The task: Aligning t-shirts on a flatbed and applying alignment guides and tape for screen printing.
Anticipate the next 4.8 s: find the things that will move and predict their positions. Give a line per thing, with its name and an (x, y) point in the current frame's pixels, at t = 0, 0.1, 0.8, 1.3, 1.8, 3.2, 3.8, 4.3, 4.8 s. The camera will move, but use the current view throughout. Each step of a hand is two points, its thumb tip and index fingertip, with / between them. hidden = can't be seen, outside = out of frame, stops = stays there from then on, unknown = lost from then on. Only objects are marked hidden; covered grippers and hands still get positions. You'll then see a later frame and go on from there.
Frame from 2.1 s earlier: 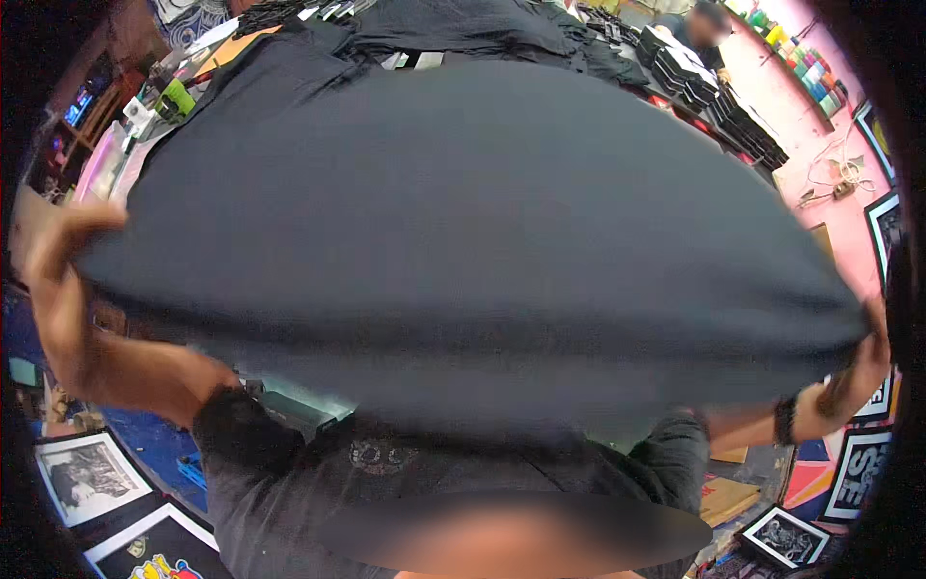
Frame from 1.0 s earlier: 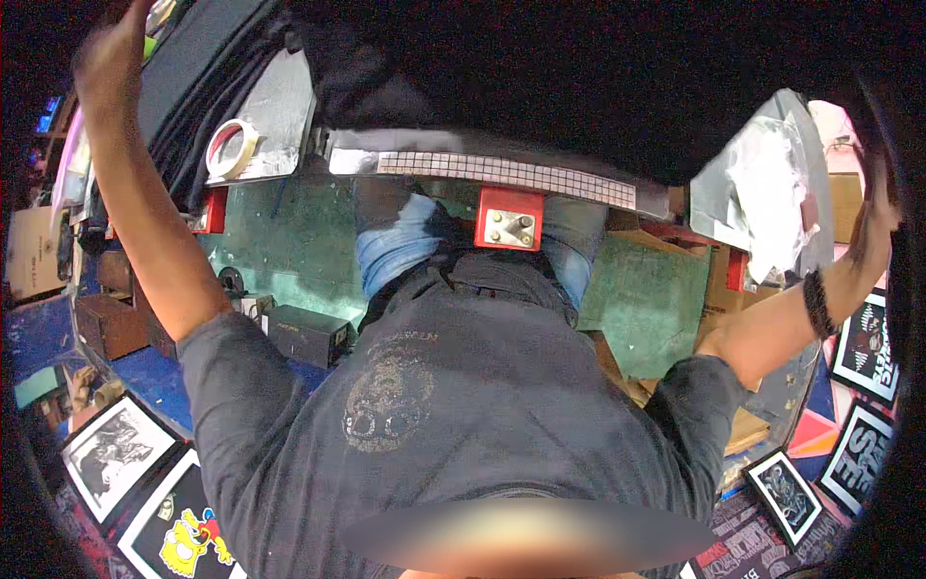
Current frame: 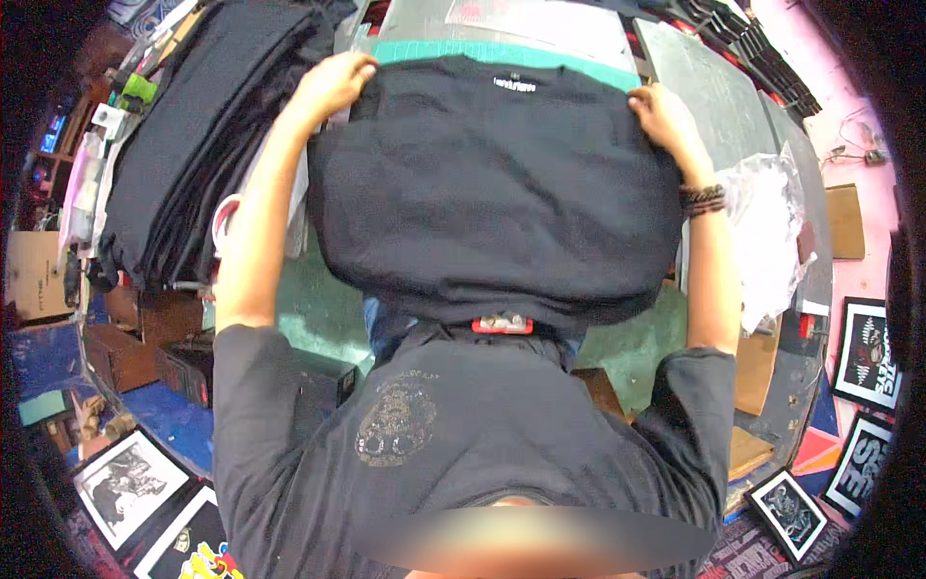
black t-shirt: (495, 195) (494, 190) (494, 177) (499, 176) (494, 188) (500, 192) (505, 187) stops
left hand: (373, 70)/(371, 63) (373, 73)/(366, 70) (385, 83)/(376, 76) (345, 152)/(343, 135) (300, 243)/(298, 223) (501, 83)/(501, 56) (417, 89)/(400, 55) (353, 61)/(359, 61) (356, 69)/(375, 79)
right hand: (631, 98)/(633, 95) (631, 100)/(634, 96) (631, 116)/(642, 101) (681, 190)/(682, 174) (703, 283)/(707, 255) (538, 73)/(546, 46) (604, 114)/(622, 86) (733, 135)/(735, 141) (726, 162)/(734, 182)

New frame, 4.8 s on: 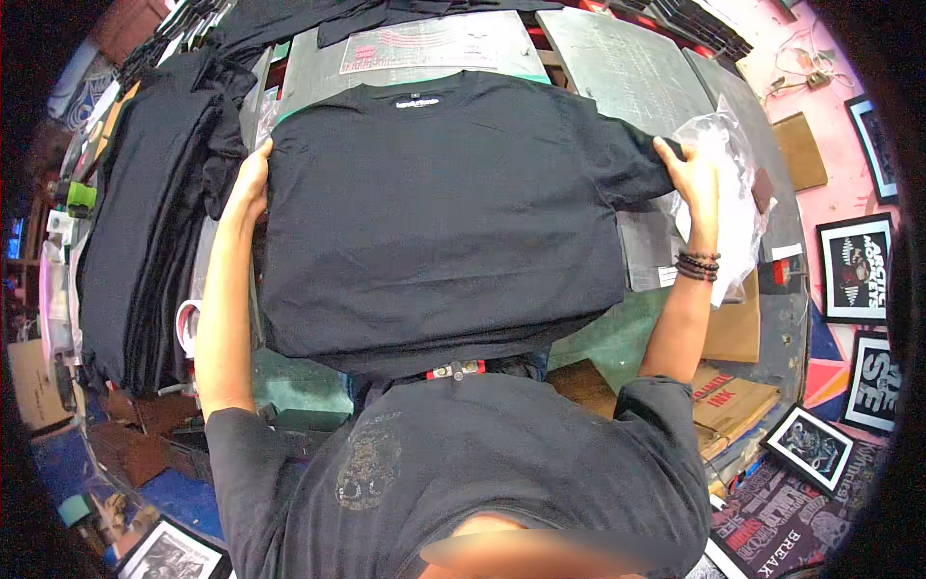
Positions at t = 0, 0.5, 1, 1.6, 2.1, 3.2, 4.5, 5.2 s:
black t-shirt: (441, 220) (443, 221) (443, 222) (443, 219) (444, 219) (424, 227) (421, 228) (427, 225)
left hand: (271, 140)/(292, 144) (268, 141)/(289, 145) (266, 140)/(284, 145) (267, 133)/(289, 136) (270, 140)/(293, 144) (239, 110)/(226, 107) (236, 206)/(225, 197) (318, 286)/(303, 249)
right hand: (658, 139)/(672, 155) (659, 157)/(682, 124) (658, 200)/(672, 207) (637, 139)/(644, 137) (628, 123)/(637, 105) (592, 126)/(603, 103) (594, 128)/(605, 106) (619, 163)/(619, 151)

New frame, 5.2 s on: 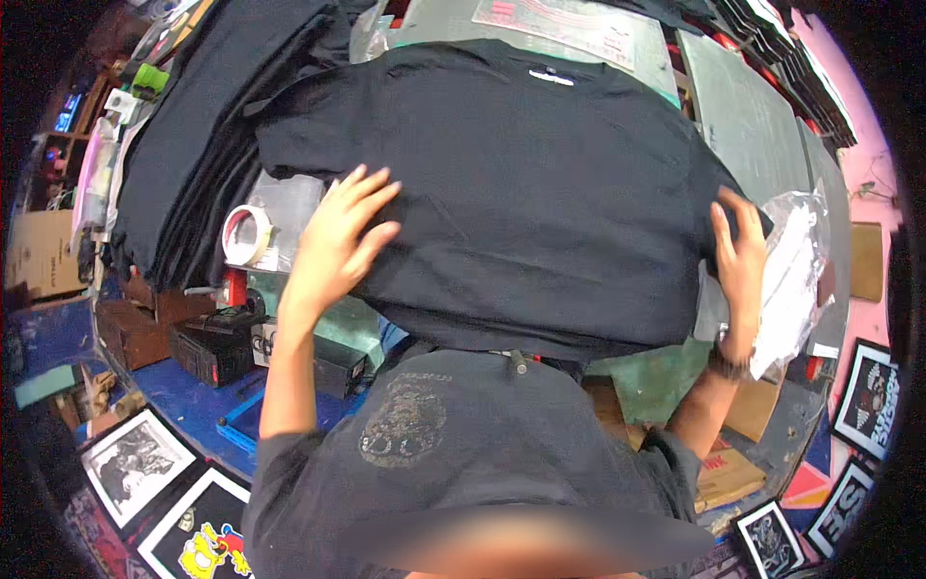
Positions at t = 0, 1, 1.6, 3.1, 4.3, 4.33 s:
left hand: (396, 229)/(390, 186) (343, 289)/(342, 271) (343, 296)/(344, 279) (505, 88)/(478, 39) (506, 109)/(477, 57) (513, 118)/(484, 64)
right hand: (721, 211)/(723, 198) (674, 339)/(668, 335) (666, 345)/(660, 348) (572, 105)/(612, 74) (590, 126)/(627, 95) (590, 126)/(627, 95)

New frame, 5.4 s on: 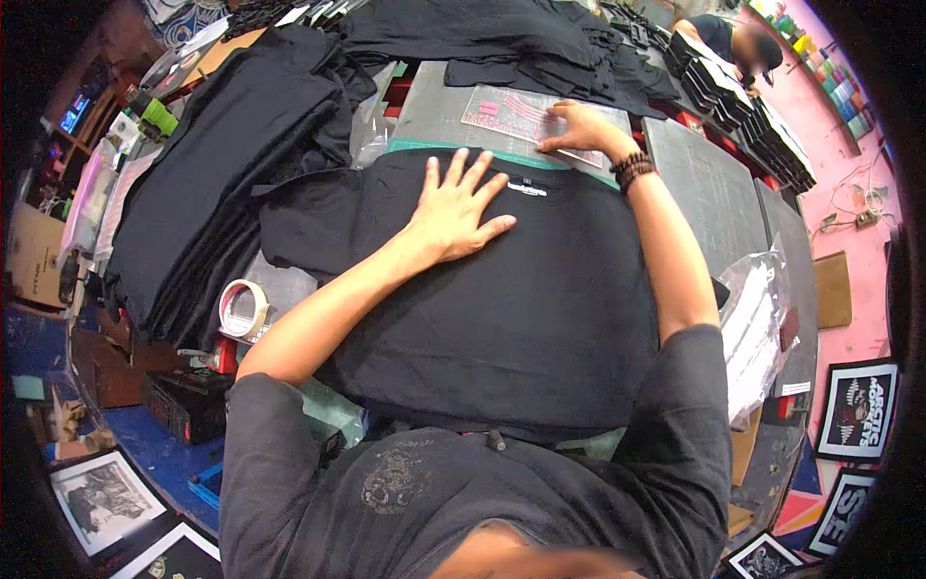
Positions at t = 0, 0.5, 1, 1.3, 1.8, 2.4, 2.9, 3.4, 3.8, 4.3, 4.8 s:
clear alignment ruler with pink markings: (535, 123) (541, 113) (520, 219) (523, 216) (522, 216) (525, 218) (529, 219) (531, 220) (531, 219) (537, 223) (529, 219)
left hand: (507, 222)/(501, 175) (459, 228)/(465, 182) (298, 267)/(302, 255) (324, 264)/(329, 255) (373, 258)/(377, 245) (468, 194)/(451, 149) (463, 236)/(428, 165) (456, 230)/(430, 163) (428, 227)/(408, 169) unknown
right hand: (541, 149)/(554, 114) (550, 130)/(556, 91) (540, 249)/(543, 195) (535, 247)/(537, 190) (530, 248)/(535, 186) (565, 247)/(615, 201) (566, 254)/(618, 207) (563, 251)/(617, 205) (537, 286)/(602, 249) (556, 245)/(614, 202) (567, 255)/(617, 205)

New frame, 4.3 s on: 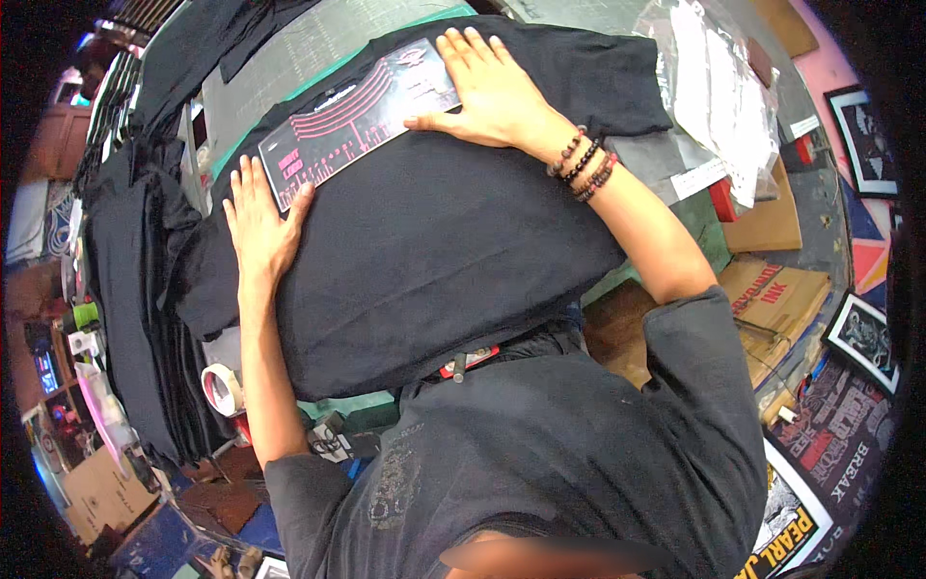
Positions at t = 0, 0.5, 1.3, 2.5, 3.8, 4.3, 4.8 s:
right hand: (413, 121)/(444, 36) (434, 120)/(451, 35) (390, 86)/(395, 36) (441, 129)/(453, 40) (434, 128)/(449, 38) unknown

